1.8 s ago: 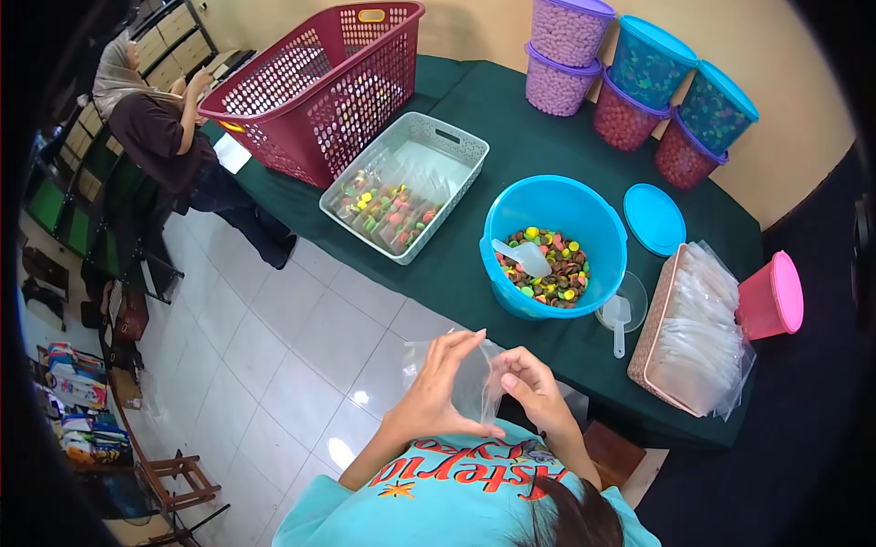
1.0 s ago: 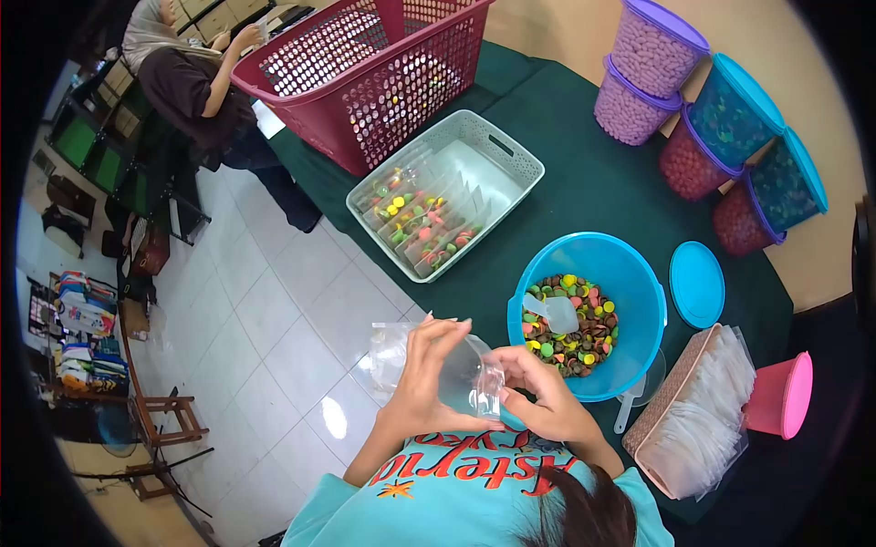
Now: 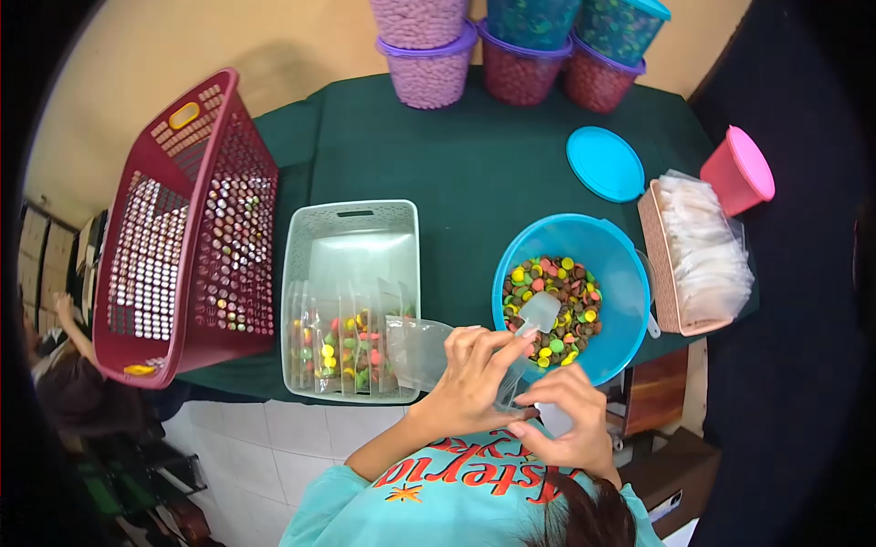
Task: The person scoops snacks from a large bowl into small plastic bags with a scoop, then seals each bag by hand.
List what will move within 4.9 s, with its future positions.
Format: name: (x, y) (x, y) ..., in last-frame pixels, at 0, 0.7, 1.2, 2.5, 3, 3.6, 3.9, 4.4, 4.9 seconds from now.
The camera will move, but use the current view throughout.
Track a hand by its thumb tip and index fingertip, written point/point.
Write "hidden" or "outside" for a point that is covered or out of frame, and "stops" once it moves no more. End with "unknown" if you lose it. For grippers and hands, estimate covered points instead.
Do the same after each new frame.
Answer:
clear plastic zip bag: (441, 358) (513, 350) (528, 341) (529, 359) (498, 346) (487, 374) (489, 384) (518, 392) (514, 385)
translucent plastic scoop: (537, 315) (537, 315) (537, 315) (537, 315) (537, 315) (517, 297) (533, 267) (533, 271) (525, 283)
left hand: (527, 406)/(530, 332) (437, 345)/(379, 298) (435, 337)/(433, 343) (556, 391)/(538, 313) (516, 376)/(503, 299) (514, 404)/(476, 329) (520, 415)/(468, 343) (544, 425)/(517, 346) (534, 423)/(518, 341)
right hand: (517, 419)/(532, 398) (583, 374)/(581, 366) (606, 346)/(597, 350) (573, 368)/(571, 360) (616, 324)/(609, 315) (539, 313)/(536, 300) (550, 279)/(533, 274) (550, 277)/(539, 275) (536, 292)/(525, 280)

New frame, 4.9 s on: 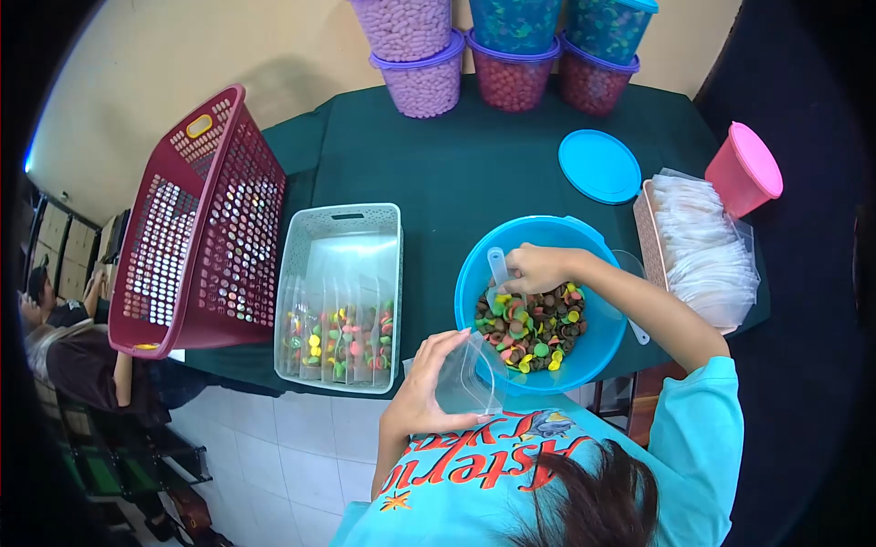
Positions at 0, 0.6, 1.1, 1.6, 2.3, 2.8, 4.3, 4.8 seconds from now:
clear plastic zip bag: (463, 377) (469, 375) (457, 372) (463, 366) (523, 342) (511, 339) (423, 402) (408, 360)
translucent plastic scoop: (500, 283) (534, 328) (529, 312) (546, 276) (565, 290) (566, 279) (533, 328) (528, 352)
left hand: (483, 419)/(468, 333) (476, 422)/(479, 331) (469, 422)/(462, 332) (498, 393)/(448, 323) (557, 364)/(510, 289) (541, 368)/(499, 280) (366, 414)/(421, 340) (345, 352)/(410, 297)
right hand: (507, 290)/(499, 280) (530, 329)/(529, 329) (524, 302)/(519, 300) (555, 239)/(534, 247) (576, 268)/(580, 263) (575, 273)/(585, 261) (534, 334)/(536, 326) (518, 339)/(510, 338)

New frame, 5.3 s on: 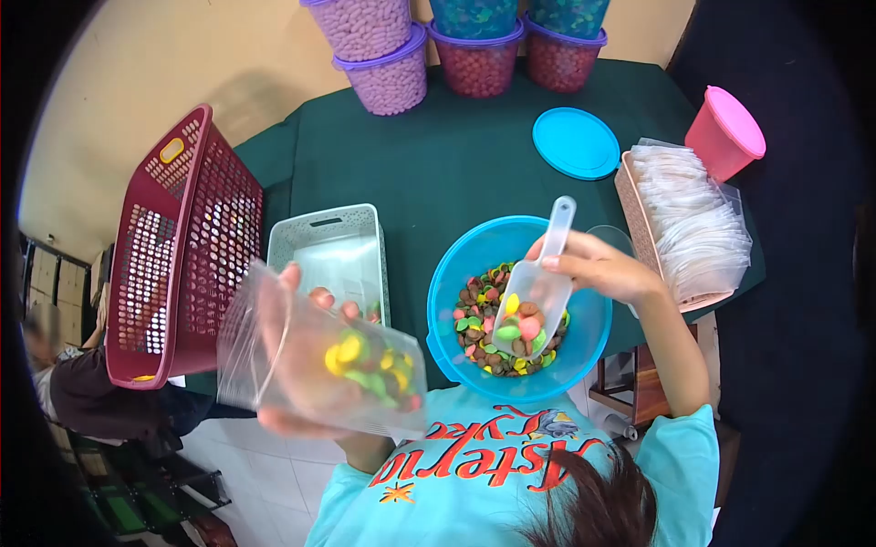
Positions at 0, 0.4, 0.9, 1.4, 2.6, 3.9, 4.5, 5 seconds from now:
clear plastic zip bag: (323, 358) (510, 306) (504, 301) (478, 303) (498, 453) (433, 448) (368, 423) (339, 273)
translucent plastic scoop: (537, 295) (609, 223) (568, 230) (562, 282) (509, 285) stops
left hand: (254, 412)/(292, 275) (536, 339)/(483, 251) (535, 339)/(479, 253) (513, 319)/(441, 251) (442, 455)/(429, 452) (395, 442)/(395, 436) (319, 406)/(329, 401) (256, 341)/(254, 313)
right hand: (544, 261)/(529, 260) (651, 185)/(632, 181) (592, 205)/(587, 210) (585, 276)/(589, 253) (514, 459)/(511, 449) (440, 453)/(421, 438) (358, 412)/(351, 405) (312, 310)/(319, 286)

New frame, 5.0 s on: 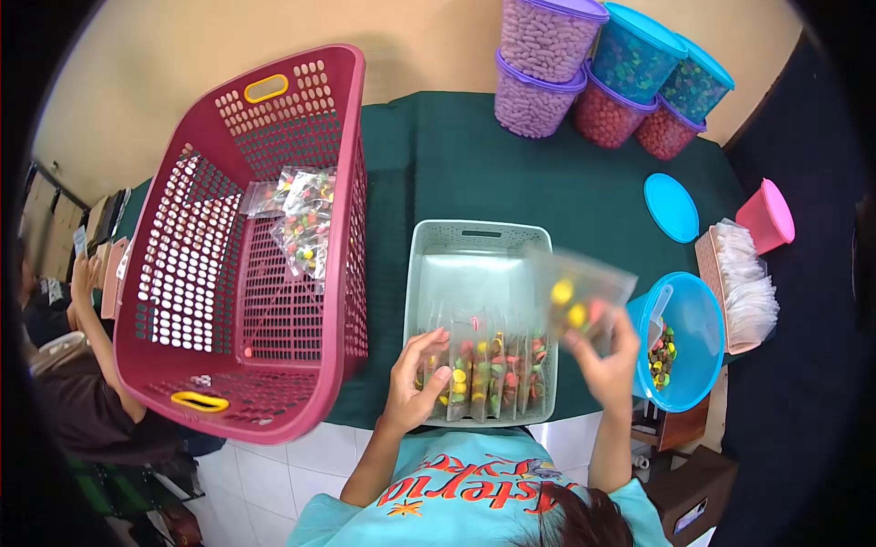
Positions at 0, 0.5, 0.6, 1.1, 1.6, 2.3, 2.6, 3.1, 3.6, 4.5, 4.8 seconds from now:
clear plastic zip bag: (583, 301) (470, 231) (454, 241) (423, 273) (422, 281) (425, 268) stops
left hand: (450, 370)/(441, 333) (430, 359)/(424, 328) (433, 362)/(423, 328) (452, 404)/(429, 349) (434, 397)/(414, 349) (453, 418)/(443, 361) (570, 486)/(581, 442) (646, 519)/(644, 497) (702, 469)/(699, 459) (746, 335)/(745, 320) (753, 328)/(747, 325)
right hand: (570, 337)/(586, 313) (476, 240)/(462, 239) (461, 243)/(446, 242) (430, 273)/(413, 272) (432, 277)/(420, 271) (570, 397)/(568, 379) (637, 439)/(638, 424) (647, 507)/(652, 490) (700, 469)/(706, 453) (748, 376)/(745, 364) (762, 353)/(759, 341)

